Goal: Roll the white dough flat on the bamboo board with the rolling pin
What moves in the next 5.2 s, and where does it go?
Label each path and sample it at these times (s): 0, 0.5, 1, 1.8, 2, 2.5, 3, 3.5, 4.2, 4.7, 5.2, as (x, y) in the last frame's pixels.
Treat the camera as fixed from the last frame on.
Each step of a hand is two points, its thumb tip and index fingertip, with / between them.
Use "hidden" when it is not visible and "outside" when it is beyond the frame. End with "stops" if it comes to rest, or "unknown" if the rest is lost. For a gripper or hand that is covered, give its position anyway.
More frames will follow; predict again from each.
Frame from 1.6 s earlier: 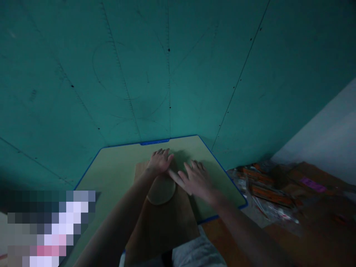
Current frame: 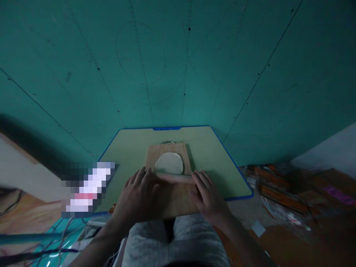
wooden rolling pin: (174, 178) (167, 186) (162, 174) (167, 177) (171, 176) (176, 171) (170, 176) (167, 187) (178, 174) (181, 161) (184, 170)
left hand: (154, 184)/(152, 170) (161, 205)/(155, 183) (153, 197)/(157, 178) (158, 190)/(157, 172) (159, 181)/(155, 168) (166, 151)/(164, 150) (159, 162)/(162, 153) (152, 170)/(157, 161) (172, 150)/(171, 152) (173, 154)/(170, 154) (182, 185)/(175, 166)
right hand: (190, 191)/(189, 173) (178, 167)/(178, 156) (152, 149)/(151, 149) (173, 162)/(171, 153) (182, 176)/(180, 162) (185, 179)/(187, 164) (178, 202)/(178, 179) (176, 205)/(171, 185) (190, 180)/(187, 171) (196, 151)/(193, 152) (198, 167)/(193, 159)

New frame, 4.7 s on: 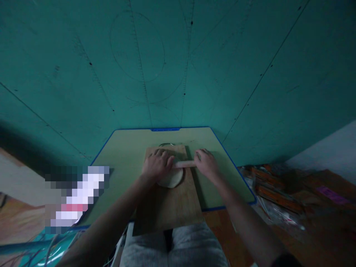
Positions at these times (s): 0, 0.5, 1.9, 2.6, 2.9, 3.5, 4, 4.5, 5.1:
wooden rolling pin: (181, 165) (184, 175) (167, 159) (173, 167) (172, 170) (156, 168) (171, 165) (174, 162) (159, 164)
left hand: (172, 157)/(169, 157) (182, 192)/(174, 170) (152, 151)/(151, 152) (171, 187)/(163, 169) (178, 202)/(171, 181) (152, 190)/(150, 174) (179, 196)/(184, 178) (173, 184)/(168, 169) (153, 173)/(152, 169)
right hand: (196, 154)/(193, 155) (199, 172)/(194, 162) (176, 139)/(176, 142) (182, 150)/(179, 146) (179, 147)/(177, 142) (144, 140)/(147, 141) (168, 144)/(164, 144) (179, 147)/(175, 145) (160, 140)/(160, 145)

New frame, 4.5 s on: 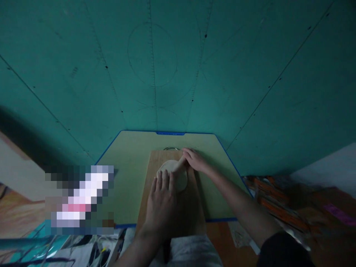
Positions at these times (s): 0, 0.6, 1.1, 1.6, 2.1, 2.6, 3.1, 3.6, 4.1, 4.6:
wooden rolling pin: (178, 168) (162, 168) (174, 176) (177, 163) (172, 172) (166, 184) (170, 180) (170, 186) (180, 194) (174, 181)
left hand: (176, 190)/(172, 174) (156, 177)/(156, 173) (160, 178)/(161, 170) (167, 148)/(163, 152) (160, 169)/(162, 159) (151, 180)/(156, 169) (153, 175)/(161, 165) (154, 210)/(160, 189) (161, 232)/(172, 207) (154, 187)/(159, 179)
right hand: (184, 152)/(179, 150) (164, 144)/(164, 149) (187, 167)/(187, 173) (190, 148)/(189, 150) (181, 172)/(180, 164) (171, 210)/(171, 186) (179, 190)/(178, 176) (182, 166)/(179, 162) (193, 178)/(187, 167) (192, 176)/(191, 177)

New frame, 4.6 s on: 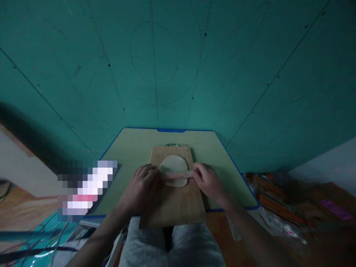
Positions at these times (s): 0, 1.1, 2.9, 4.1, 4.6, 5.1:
wooden rolling pin: (176, 175) (176, 179) (172, 165) (175, 173) (169, 166) (172, 166)
left hand: (156, 180)/(161, 173) (167, 199)/(161, 174) (164, 160)/(160, 152) (174, 196)/(163, 175) (165, 174)/(158, 163) (175, 192)/(174, 175)
right hand: (193, 170)/(192, 172) (188, 188)/(190, 168) (180, 155)/(180, 152) (184, 159)/(183, 154) (168, 140)/(168, 141) (169, 145)/(169, 143)

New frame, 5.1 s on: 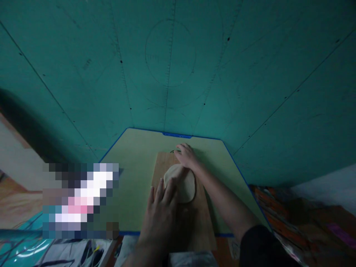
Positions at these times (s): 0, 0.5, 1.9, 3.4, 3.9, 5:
wooden rolling pin: (177, 175) (184, 175) (186, 180) (181, 185) (191, 188) (201, 192)
left hand: (180, 207)/(180, 186) (191, 212)/(192, 191) (179, 174)/(172, 164) (173, 165)/(174, 157) (200, 160)/(196, 160) (218, 167)/(214, 166)
right hand: (175, 151)/(175, 148) (178, 152)/(175, 150) (199, 170)/(195, 167) (186, 205)/(187, 183) (192, 208)/(194, 182) (197, 220)/(198, 192)

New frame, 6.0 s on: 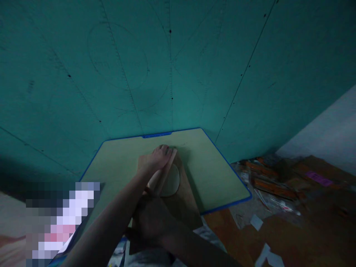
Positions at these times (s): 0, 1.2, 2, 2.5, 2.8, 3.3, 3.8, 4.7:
wooden rolling pin: (164, 176) (141, 186) (170, 192) (152, 185) (171, 189) (169, 191) (161, 187) (141, 188)
left hand: (167, 150)/(169, 150) (155, 156)/(158, 151) (189, 159)/(184, 157) (166, 155)/(166, 150) (186, 158)/(180, 151) (181, 159)/(178, 154) (174, 159)/(169, 152) (154, 161)/(154, 153)
right hand: (122, 233)/(124, 213) (119, 242)/(127, 222) (164, 229)/(156, 200) (138, 230)/(137, 207) (161, 232)/(153, 200) (159, 232)/(149, 203) (156, 233)/(148, 202) (135, 230)/(131, 213)

